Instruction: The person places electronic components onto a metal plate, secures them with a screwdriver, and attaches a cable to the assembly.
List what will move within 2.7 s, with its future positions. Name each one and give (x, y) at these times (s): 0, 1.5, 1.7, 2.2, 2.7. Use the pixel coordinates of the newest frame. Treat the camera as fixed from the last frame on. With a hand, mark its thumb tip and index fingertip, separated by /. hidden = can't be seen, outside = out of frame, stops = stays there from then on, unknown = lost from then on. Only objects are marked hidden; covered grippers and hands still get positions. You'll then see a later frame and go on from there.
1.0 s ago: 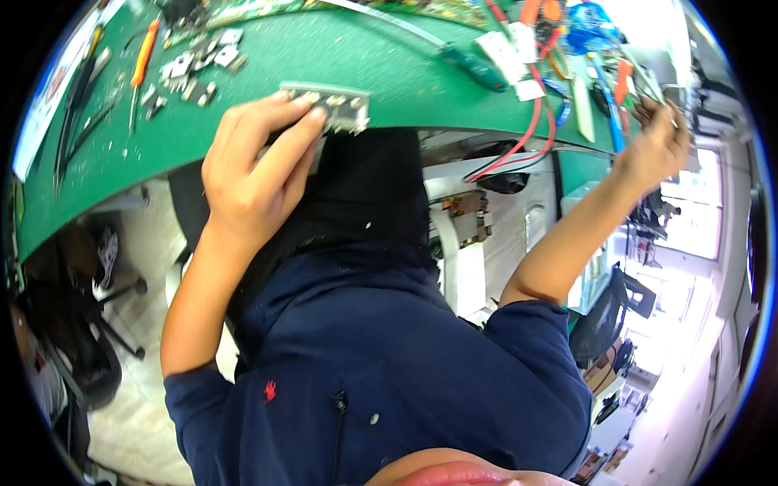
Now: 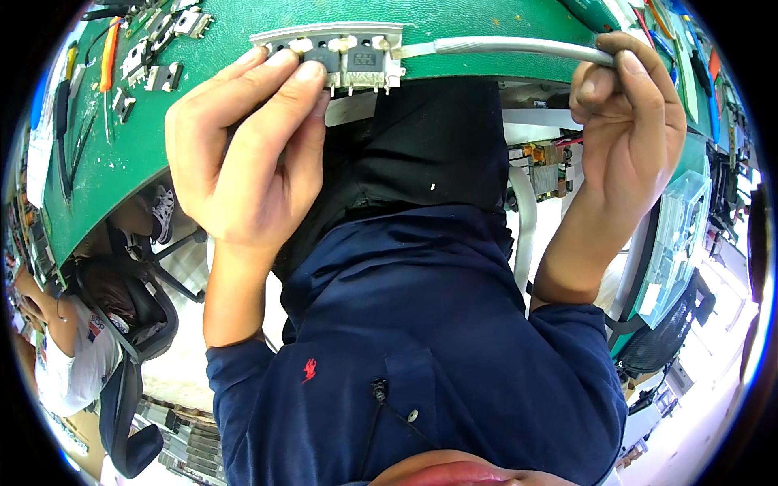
slim gray-handled blade tool: (511, 45) (510, 60) (493, 73) (492, 98) (498, 94)
left hand: (298, 86)/(308, 67) (289, 81)/(300, 57) (296, 83)/(306, 58) (293, 81)/(315, 53) (295, 79)/(314, 52)
right hand: (639, 69)/(603, 29) (558, 77)/(546, 51) (519, 91)/(511, 63) (509, 113)/(497, 82) (514, 106)/(501, 74)

